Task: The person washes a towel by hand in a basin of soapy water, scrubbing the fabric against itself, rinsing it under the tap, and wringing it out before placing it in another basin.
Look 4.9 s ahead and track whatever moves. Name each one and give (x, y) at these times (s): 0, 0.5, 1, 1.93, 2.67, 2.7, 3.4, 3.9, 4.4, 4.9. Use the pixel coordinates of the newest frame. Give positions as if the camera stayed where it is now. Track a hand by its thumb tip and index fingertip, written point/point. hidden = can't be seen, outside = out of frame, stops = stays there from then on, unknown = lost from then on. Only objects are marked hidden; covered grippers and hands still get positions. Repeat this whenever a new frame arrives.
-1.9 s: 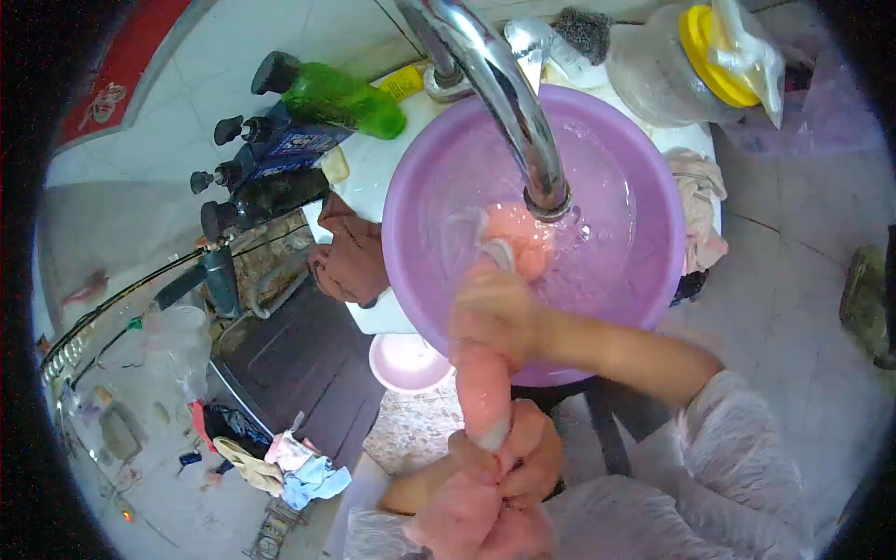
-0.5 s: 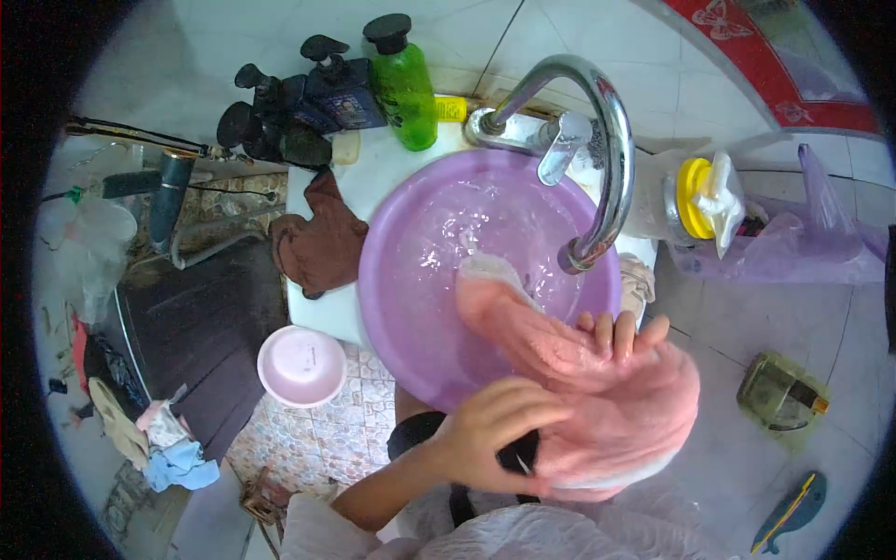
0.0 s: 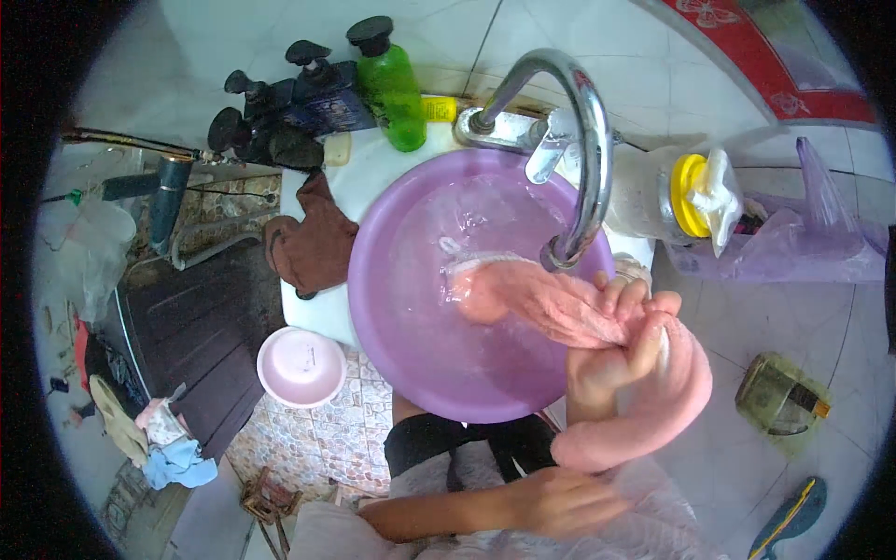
pink towel with white trim: (609, 336) (598, 393) (631, 419) (589, 385) (509, 437) (505, 440) (531, 420) (536, 416) (545, 421) (562, 363)
left hand: (594, 512)/(613, 493) (613, 338)/(580, 322) (569, 364)/(578, 340) (544, 340)/(532, 325) (525, 376)/(522, 362) (523, 379)/(518, 367) (515, 362)/(509, 347) (503, 365)/(504, 344) (487, 372)/(482, 365) (553, 349)/(541, 361)
right hand: (662, 321)/(647, 311) (667, 408)/(653, 392) (620, 407)/(613, 390) (630, 370)/(625, 367) (509, 420)/(540, 414) (514, 420)/(539, 413) (528, 392)/(536, 376) (615, 387)/(653, 362) (603, 331)/(601, 329) (673, 394)/(629, 337)

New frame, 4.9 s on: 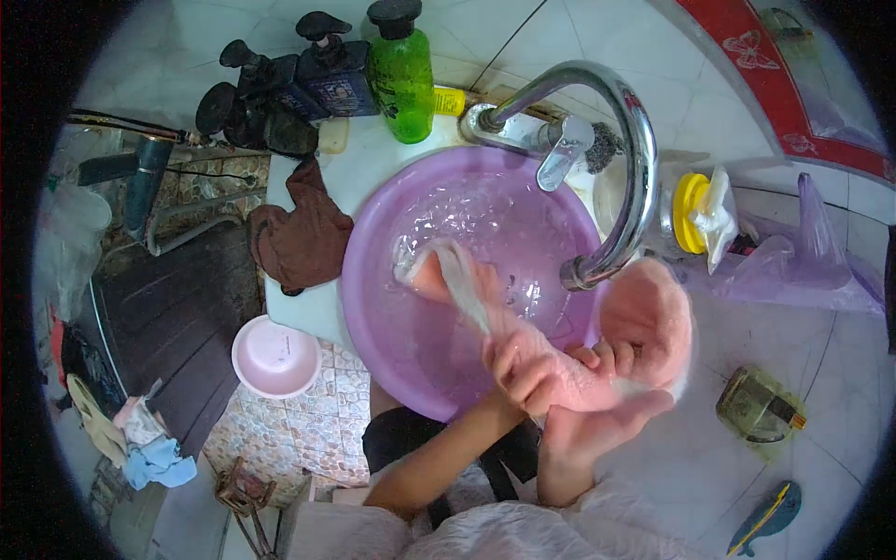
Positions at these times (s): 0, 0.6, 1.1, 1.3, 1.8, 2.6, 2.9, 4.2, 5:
pink towel with white trim: (574, 371) (620, 362) (522, 402) (442, 384) (307, 368) (339, 358) (337, 367) (349, 474) (351, 445)
left hand: (561, 356)/(555, 369) (563, 414)/(564, 394) (538, 399)/(532, 387) (517, 395)/(508, 382) (375, 409)/(401, 393) (291, 367)/(363, 368) (268, 443)/(304, 366) (366, 520)/(316, 493) (339, 444)/(335, 455)
right hand: (677, 405)/(639, 350) (610, 411)/(611, 346) (526, 473)/(472, 404) (463, 497)/(425, 407) (431, 401)/(376, 379) (367, 350)/(386, 327) (377, 375)/(370, 335) (440, 493)/(385, 478) (433, 489)/(408, 466)

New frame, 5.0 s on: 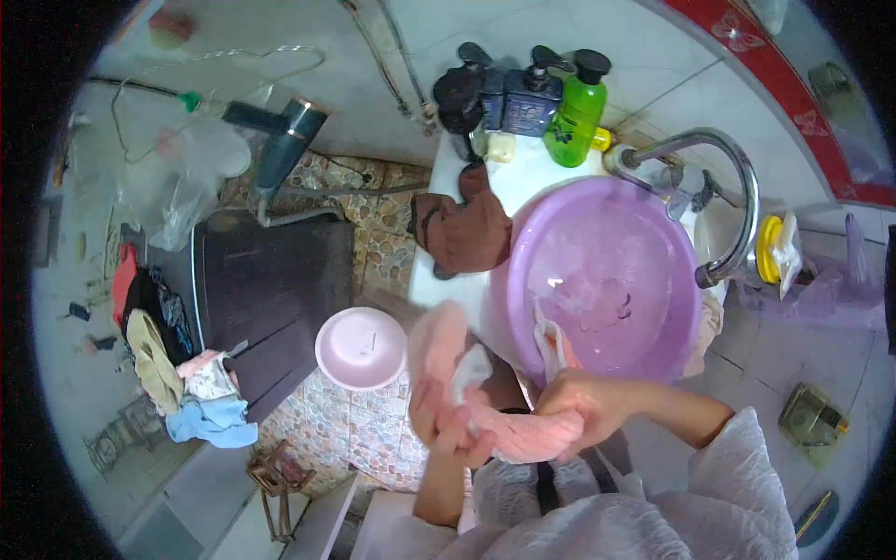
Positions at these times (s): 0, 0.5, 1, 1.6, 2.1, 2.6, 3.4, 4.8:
pink towel with white trim: (497, 413) (530, 399) (622, 408) (631, 420) (587, 372) (653, 350) (632, 333) (514, 374)
pale pink plastic basin: (361, 349) (361, 349) (356, 348) (370, 353) (319, 386) (370, 316) (289, 370) (399, 347)
left hand: (485, 411)/(490, 416) (550, 464)/(558, 459) (360, 356)/(352, 341) (333, 355)/(336, 355) (297, 480)/(287, 468) (352, 437)/(343, 418) (295, 487)/(284, 482) (335, 405)/(323, 390)
right hand: (562, 460)/(543, 437) (558, 444)/(486, 392) (564, 393)/(555, 336) (554, 375)/(568, 325) (623, 343)/(655, 285) (682, 340)/(700, 289) (665, 335)/(679, 284) (545, 408)/(535, 373)

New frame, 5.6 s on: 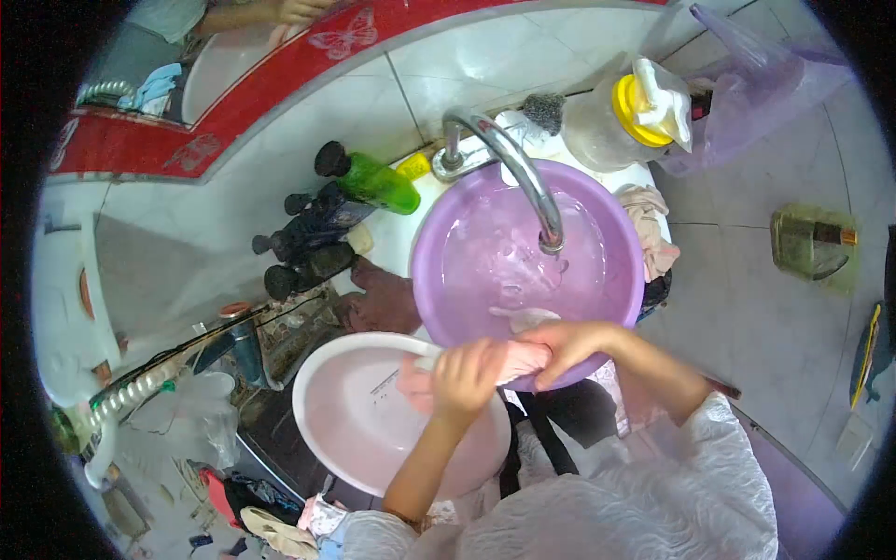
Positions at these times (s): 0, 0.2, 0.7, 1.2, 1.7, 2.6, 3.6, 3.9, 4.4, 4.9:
pink towel with white trim: (497, 361) (495, 340) (490, 314) (481, 307) (482, 295) (504, 305) (516, 317) (505, 311) (490, 301) (463, 302)
left hand: (498, 361)/(493, 346) (481, 340)/(482, 328) (488, 314)/(475, 299) (496, 335)/(494, 317) (493, 312)/(500, 300) (514, 301)/(502, 277) (516, 340)/(504, 313) (512, 348)/(516, 318) (487, 342)/(506, 319) (464, 340)/(485, 317)
right hand: (541, 385)/(520, 360) (539, 362)/(523, 344) (510, 313)/(512, 297) (486, 286)/(483, 278) (486, 272)/(482, 261) (507, 287)/(494, 295) (522, 269)/(523, 266) (502, 284)/(515, 272) (491, 256)/(468, 276) (549, 326)/(549, 323)

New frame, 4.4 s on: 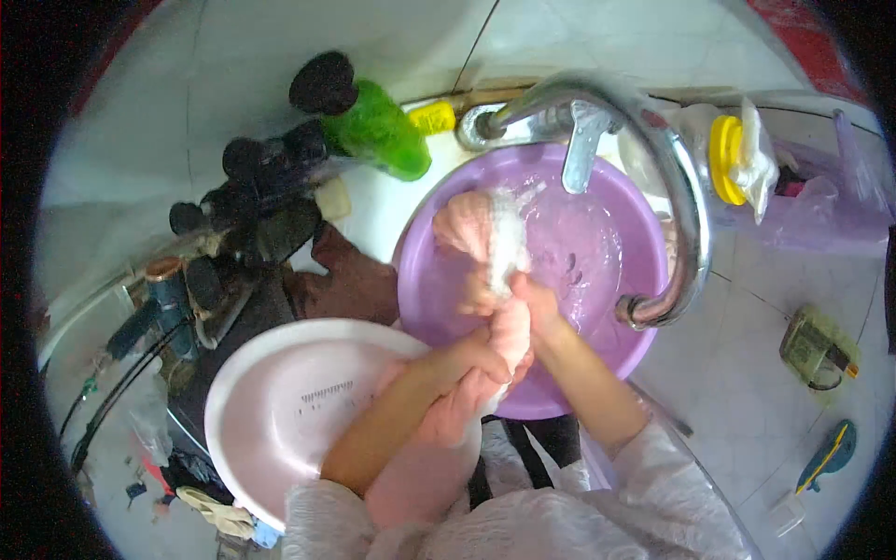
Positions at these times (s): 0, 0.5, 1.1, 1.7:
pink towel with white trim: (501, 329) (466, 325) (460, 327) (449, 360)
left hand: (489, 378)/(512, 349) (463, 376)/(489, 346) (461, 318)/(473, 299) (458, 356)/(454, 331)
right hand: (521, 279)/(476, 289) (553, 358)/(552, 354) (451, 414)/(477, 377) (438, 449)/(454, 405)

